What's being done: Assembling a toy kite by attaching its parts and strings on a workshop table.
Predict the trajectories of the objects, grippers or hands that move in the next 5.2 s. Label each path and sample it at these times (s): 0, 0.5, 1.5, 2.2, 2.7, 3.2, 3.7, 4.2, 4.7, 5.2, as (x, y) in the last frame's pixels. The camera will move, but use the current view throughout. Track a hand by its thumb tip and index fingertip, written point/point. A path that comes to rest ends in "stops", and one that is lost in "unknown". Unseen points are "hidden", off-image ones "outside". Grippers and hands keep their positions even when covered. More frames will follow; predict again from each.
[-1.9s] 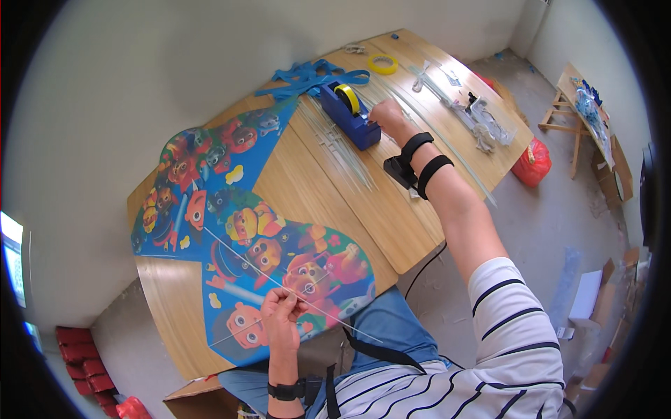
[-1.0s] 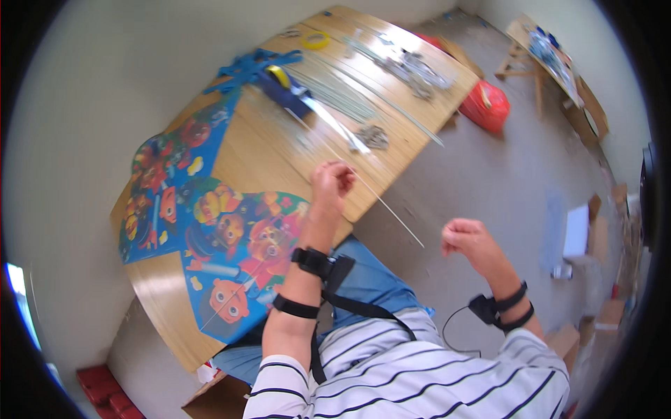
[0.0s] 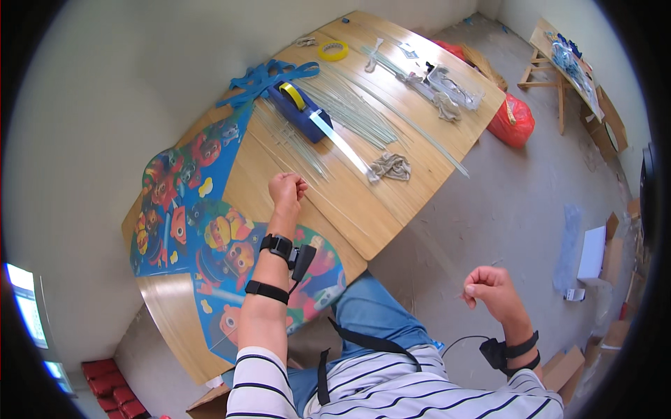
long strip of clear tape: (386, 193) (391, 189) (387, 243) (271, 337) (255, 355) (244, 349) (245, 349) (249, 337) (255, 324) (253, 316)
thin white kite rod: (309, 185) (328, 183) (328, 183) hidden hidden hidden hidden hidden hidden hidden
left hand: (297, 173)/(297, 173) (316, 128)/(317, 132) (273, 167)/(274, 155) (166, 373)/(160, 371) (170, 383)/(166, 383) (181, 388)/(176, 389) (174, 387)/(171, 386) (182, 378)/(178, 377) (201, 362)/(194, 359) (207, 348)/(202, 348)
right hand: (469, 289)/(469, 290) (477, 286)/(476, 288) (459, 287)/(460, 286) (403, 273)/(401, 271) (378, 264)/(373, 263) (338, 271)/(336, 266) (336, 270)/(328, 267) (328, 263)/(325, 263) (327, 246)/(325, 247) (314, 251)/(316, 251)

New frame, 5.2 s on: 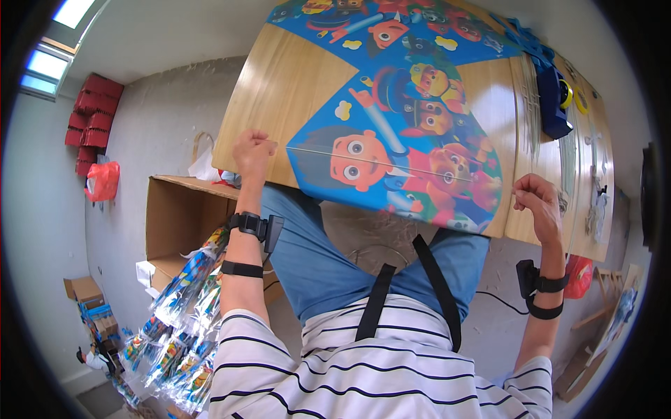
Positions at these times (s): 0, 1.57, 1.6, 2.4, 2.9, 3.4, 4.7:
right hand: (520, 193)/(517, 194) (523, 192)/(520, 193) (523, 192)/(520, 194) (493, 184)/(495, 182) (490, 182)/(491, 179) stops

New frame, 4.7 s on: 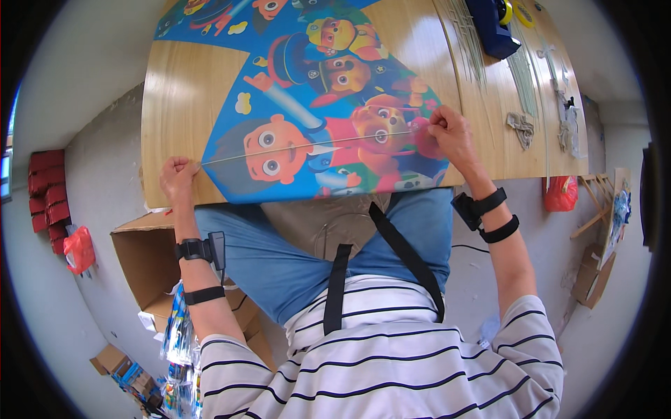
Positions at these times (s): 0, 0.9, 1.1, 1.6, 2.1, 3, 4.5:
left hand: (196, 163)/(188, 161) (194, 164)/(186, 161) (193, 164)/(186, 161) (194, 164)/(186, 161) (194, 164)/(187, 161) (208, 133)/(206, 127) (419, 107)/(408, 111)

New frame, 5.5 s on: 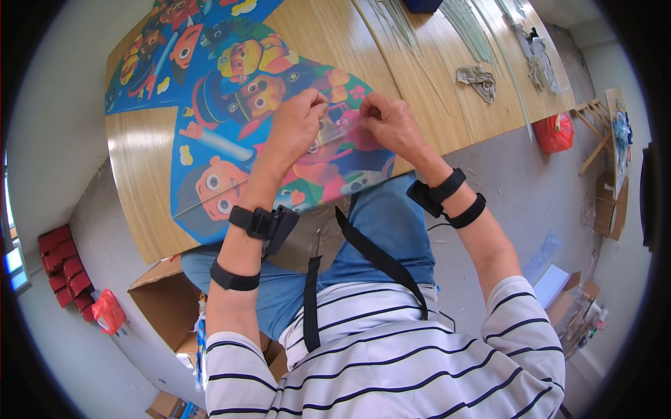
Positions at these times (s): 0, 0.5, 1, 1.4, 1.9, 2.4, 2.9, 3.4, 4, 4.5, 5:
long strip of clear tape: (254, 175) (254, 174) (255, 175) (258, 173) (258, 173) (267, 169) (259, 172) stops
left hand: (324, 108)/(321, 107) (319, 124)/(320, 113) (317, 129)/(319, 118) (318, 128)/(319, 119) (318, 133)/(314, 125) (290, 191)/(283, 177) (294, 196)/(286, 183) (275, 201)/(269, 190) (242, 204)/(235, 194) (252, 206)/(242, 194) (301, 193)/(292, 171)

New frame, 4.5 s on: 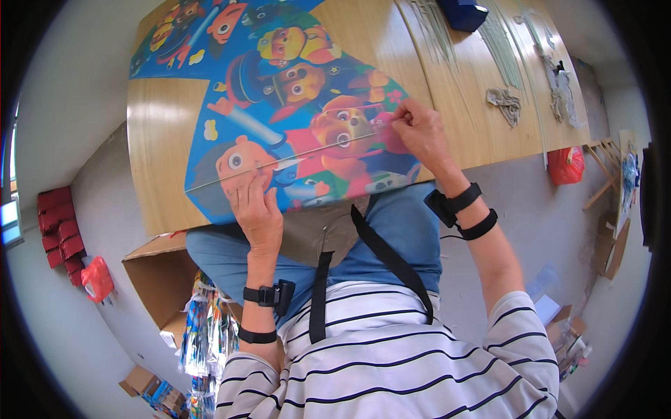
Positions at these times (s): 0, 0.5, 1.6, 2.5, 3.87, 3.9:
left hand: (273, 191)/(264, 177) (326, 185)/(321, 162) (352, 177)/(342, 146) (186, 187)/(184, 194) stops

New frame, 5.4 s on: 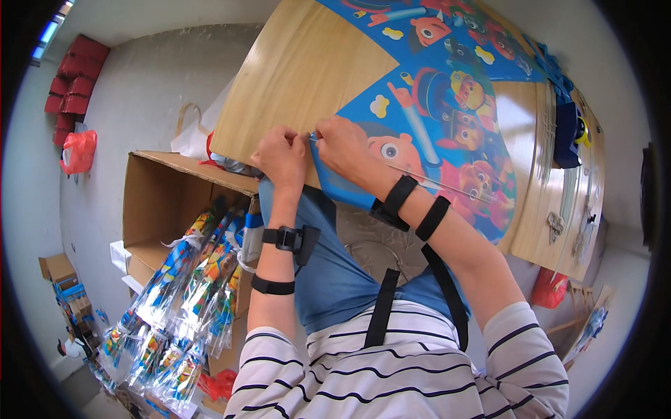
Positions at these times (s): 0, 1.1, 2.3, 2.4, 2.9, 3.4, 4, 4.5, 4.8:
long strip of clear tape: (421, 177) (412, 175) (405, 169) (408, 171) (407, 170) (406, 172) (416, 175) stops
left hand: (302, 135)/(294, 140) (301, 135)/(291, 141) (299, 134)/(287, 139) (296, 135)/(288, 138) (380, 159)/(376, 156) (374, 160)/(371, 152) (371, 157)/(366, 154) (370, 157)/(364, 154) (372, 153)/(366, 148)
right hand: (323, 141)/(323, 138) (365, 158)/(361, 154) (407, 167)/(404, 164) (424, 164)/(422, 162) (412, 167)/(412, 166) (422, 178)/(419, 173) (461, 193)/(463, 179) (493, 200)/(493, 199) (496, 199)/(497, 198)

